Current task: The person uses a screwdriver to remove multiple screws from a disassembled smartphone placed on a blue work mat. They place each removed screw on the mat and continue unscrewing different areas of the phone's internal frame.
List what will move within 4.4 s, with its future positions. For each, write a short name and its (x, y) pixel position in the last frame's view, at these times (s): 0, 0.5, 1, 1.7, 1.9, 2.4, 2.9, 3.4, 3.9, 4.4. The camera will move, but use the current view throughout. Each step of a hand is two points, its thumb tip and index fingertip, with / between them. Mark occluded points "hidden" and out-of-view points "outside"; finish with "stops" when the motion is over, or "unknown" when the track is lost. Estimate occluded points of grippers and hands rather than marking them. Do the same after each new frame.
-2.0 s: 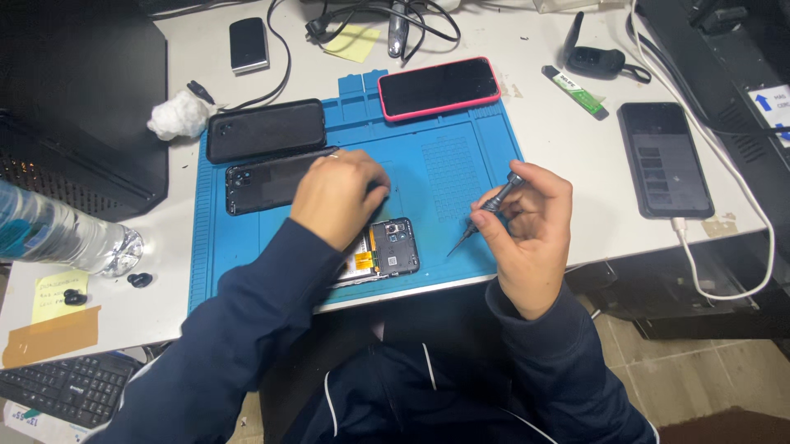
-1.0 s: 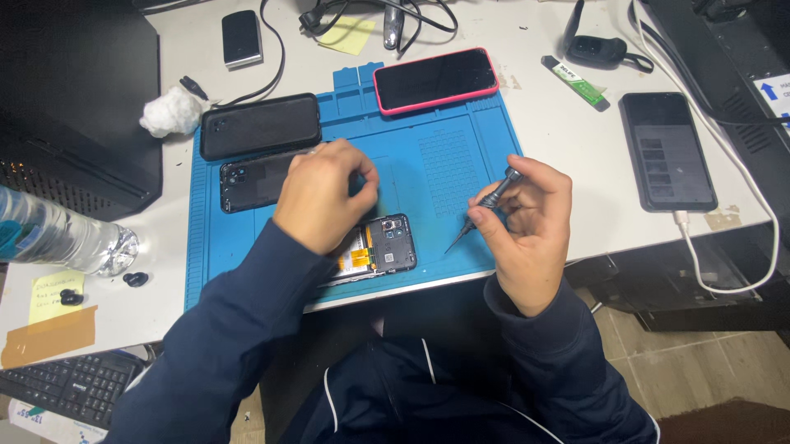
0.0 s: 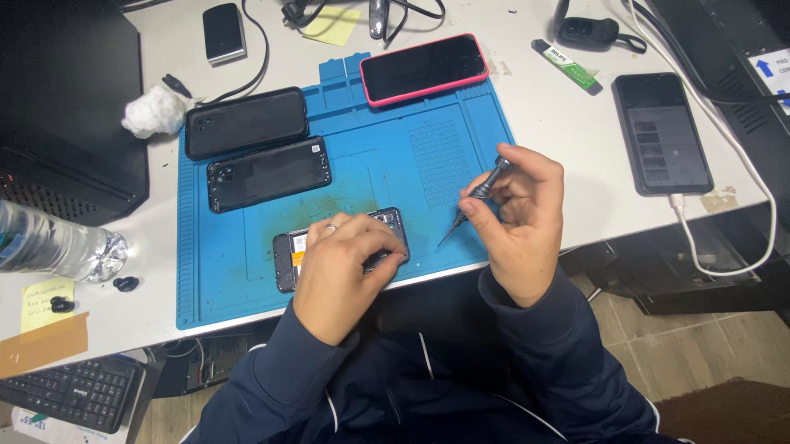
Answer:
gray precision screwdriver: (476, 196) (477, 197) (474, 197) (413, 197) (412, 196) (402, 209) (394, 213) (397, 210) stops
disassembled smartphone with exposed battery: (341, 249) (341, 249) (341, 249) (315, 254) (316, 254) (318, 253) (320, 251) stops
left hand: (398, 258)/(402, 254) (399, 259)/(402, 253) (389, 269)/(383, 232) (373, 273)/(364, 232) stops
right hand: (464, 198)/(506, 148) (463, 198)/(506, 148) (461, 198)/(501, 149) (403, 206)/(421, 151) (402, 207)/(419, 151) (404, 213)/(405, 165) (401, 212)/(394, 174) (399, 212)/(398, 167) (404, 212)/(405, 166) (405, 208)/(407, 167)

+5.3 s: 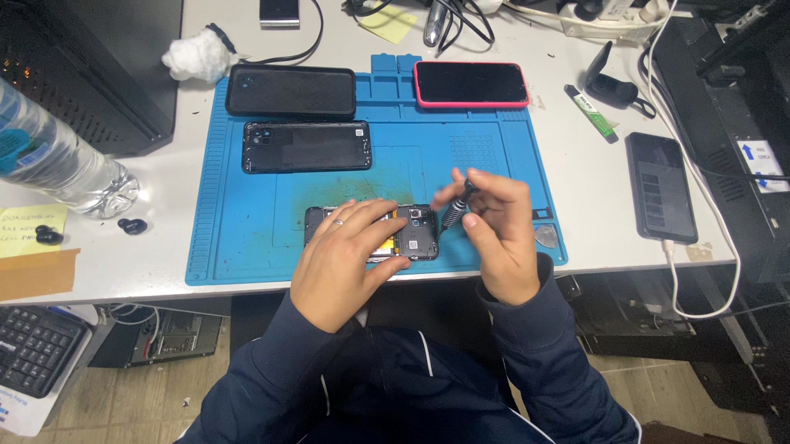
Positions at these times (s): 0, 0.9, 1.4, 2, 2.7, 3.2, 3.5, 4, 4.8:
gray precision screwdriver: (456, 210) (461, 209) (465, 211) (461, 211) (515, 193) (518, 200) stops
left hand: (403, 263)/(405, 222) (403, 262)/(404, 224) (403, 262)/(404, 223) (403, 262)/(404, 223) (400, 239)/(405, 211) (417, 173)/(414, 171) (418, 167)/(415, 168) (376, 187)/(376, 176) (351, 265)/(360, 195)
right hand: (459, 215)/(468, 177) (450, 216)/(477, 179) (449, 223)/(484, 186) (461, 215)/(483, 182) (503, 195)/(554, 162) (513, 201)/(565, 166) (515, 201)/(566, 167) (516, 200)/(562, 169) (512, 199)/(557, 167)

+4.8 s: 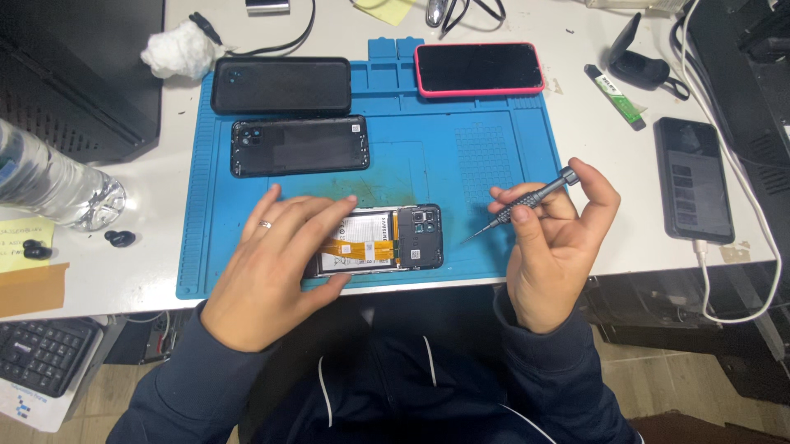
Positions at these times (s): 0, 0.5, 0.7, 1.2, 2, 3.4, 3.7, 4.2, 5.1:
gray precision screwdriver: (526, 203) (522, 204) (521, 206) (519, 205) (483, 215) (455, 236) (452, 239) (459, 238) (468, 232)
left hand: (344, 275)/(349, 202) (343, 269)/(347, 215) stops
right hand: (519, 203)/(571, 167) (517, 203)/(571, 169) (517, 201)/(571, 167) (515, 201)/(569, 167) (475, 217)/(515, 172) (470, 248)/(475, 218) (453, 247)/(471, 211) (471, 245)/(481, 220) (454, 245)/(491, 211)

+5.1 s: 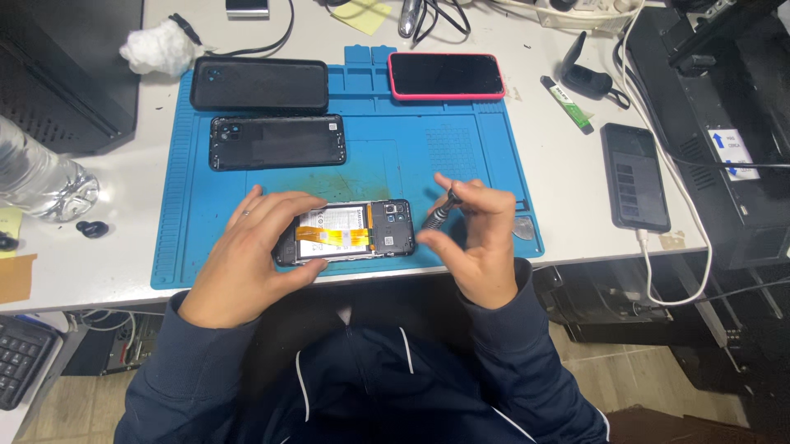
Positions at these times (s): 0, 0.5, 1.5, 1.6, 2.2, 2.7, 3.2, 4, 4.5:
gray precision screwdriver: (437, 217) (436, 216) (433, 217) (433, 218) (430, 224) (423, 229) (437, 216) (431, 218) (426, 225)
right hand: (425, 231)/(456, 196) (441, 225)/(454, 191) (428, 229)/(448, 198) (438, 229)/(450, 201) (437, 229)/(449, 204) (432, 236)/(443, 213) (430, 228)/(462, 191) (421, 227)/(444, 188) (428, 232)/(447, 197)

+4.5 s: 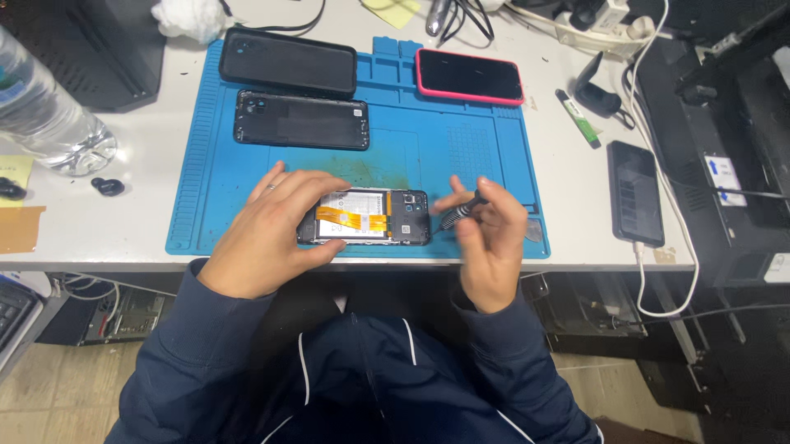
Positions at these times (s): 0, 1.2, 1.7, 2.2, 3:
gray precision screwdriver: (458, 213) (465, 217) (499, 211) (506, 207) (487, 199)
left hand: (340, 246)/(347, 187) (340, 246)/(342, 189) (336, 251)/(347, 180) (347, 243)/(362, 195) (340, 244)/(352, 185)
right hand: (458, 220)/(483, 188) (443, 212)/(485, 197) (495, 203)/(547, 183) (504, 198)/(551, 178) (486, 197)/(511, 153)

